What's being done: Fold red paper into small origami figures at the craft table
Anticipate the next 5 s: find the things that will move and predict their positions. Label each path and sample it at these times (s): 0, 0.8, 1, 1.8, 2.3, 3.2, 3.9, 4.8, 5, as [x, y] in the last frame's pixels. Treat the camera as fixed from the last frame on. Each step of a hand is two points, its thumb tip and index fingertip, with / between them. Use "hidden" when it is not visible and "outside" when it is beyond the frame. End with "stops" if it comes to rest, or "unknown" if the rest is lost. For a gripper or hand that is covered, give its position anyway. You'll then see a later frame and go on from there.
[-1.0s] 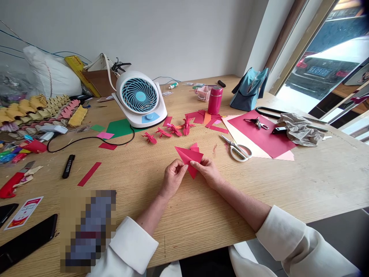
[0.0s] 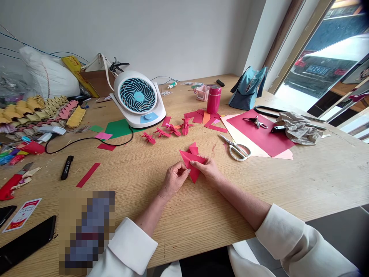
red folded origami paper: [193, 161] [190, 159] [189, 162] [187, 168] [187, 165] [181, 163] [183, 160] [187, 159] [187, 160]
left hand: [190, 170]/[185, 175] [188, 168]/[183, 174] [187, 166]/[186, 166] [174, 158]/[171, 164] [188, 165]/[188, 164] [179, 161]/[179, 160] [182, 161]/[180, 163] [180, 164]/[179, 163] [179, 166]/[182, 159]
right hand: [190, 161]/[193, 163] [190, 163]/[191, 165] [188, 166]/[190, 167] [185, 171]/[186, 171] [186, 168]/[190, 169] [188, 165]/[191, 168] [188, 163]/[193, 168] [192, 158]/[196, 166] [191, 159]/[194, 166]

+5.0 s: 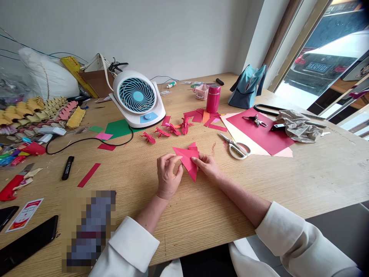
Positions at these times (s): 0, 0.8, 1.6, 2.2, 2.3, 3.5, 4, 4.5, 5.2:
red folded origami paper: [187, 159] [184, 157] [190, 160] [188, 162] [188, 162] [188, 165] [187, 169] stops
left hand: [179, 165]/[182, 158] [181, 160]/[178, 162] [185, 165]/[184, 168] [185, 164]/[183, 168] [185, 164]/[183, 168] [185, 164]/[183, 168] [186, 163]/[185, 165] stops
right hand: [191, 158]/[194, 165] [196, 152]/[197, 153] [189, 162]/[193, 165] [187, 166]/[191, 168] [187, 165]/[191, 167] [190, 165]/[190, 166] [195, 167]/[187, 167] [194, 166]/[186, 171] [193, 166]/[184, 164]

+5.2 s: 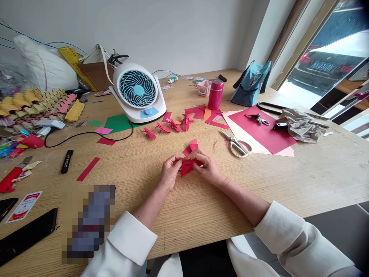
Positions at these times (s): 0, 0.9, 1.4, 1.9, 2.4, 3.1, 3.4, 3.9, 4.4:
red folded origami paper: [187, 165] [189, 164] [190, 164] [183, 153] [186, 154] [182, 151] stops
left hand: [186, 160]/[183, 161] [190, 162]/[188, 158] [193, 164]/[191, 157] [182, 156]/[181, 151] [188, 159]/[185, 159] [186, 159]/[181, 162] [186, 159]/[182, 162] stops
right hand: [194, 163]/[184, 160] [195, 160]/[186, 162] [197, 159]/[188, 162] [189, 161]/[187, 162] [184, 166]/[193, 171] [185, 166]/[186, 169] stops

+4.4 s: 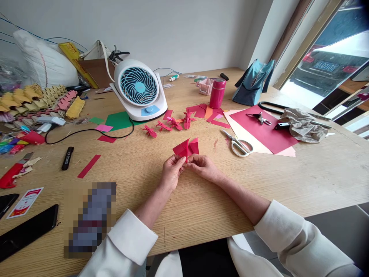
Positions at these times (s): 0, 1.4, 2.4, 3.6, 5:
red folded origami paper: [182, 150] [186, 152] [190, 152] stops
right hand: [186, 164]/[186, 166] [188, 161]/[193, 165] [189, 160]/[194, 164] [189, 159]/[191, 160] [191, 159]/[198, 163]

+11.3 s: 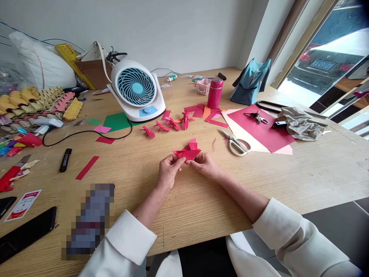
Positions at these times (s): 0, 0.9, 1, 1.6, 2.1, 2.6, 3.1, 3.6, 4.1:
left hand: [187, 158]/[182, 162] [185, 157]/[179, 162] [184, 157]/[178, 163] [178, 153]/[172, 157] [187, 158]/[183, 160] [187, 159]/[184, 160] [182, 156]/[181, 160] [180, 155]/[179, 161] [183, 156]/[181, 159]

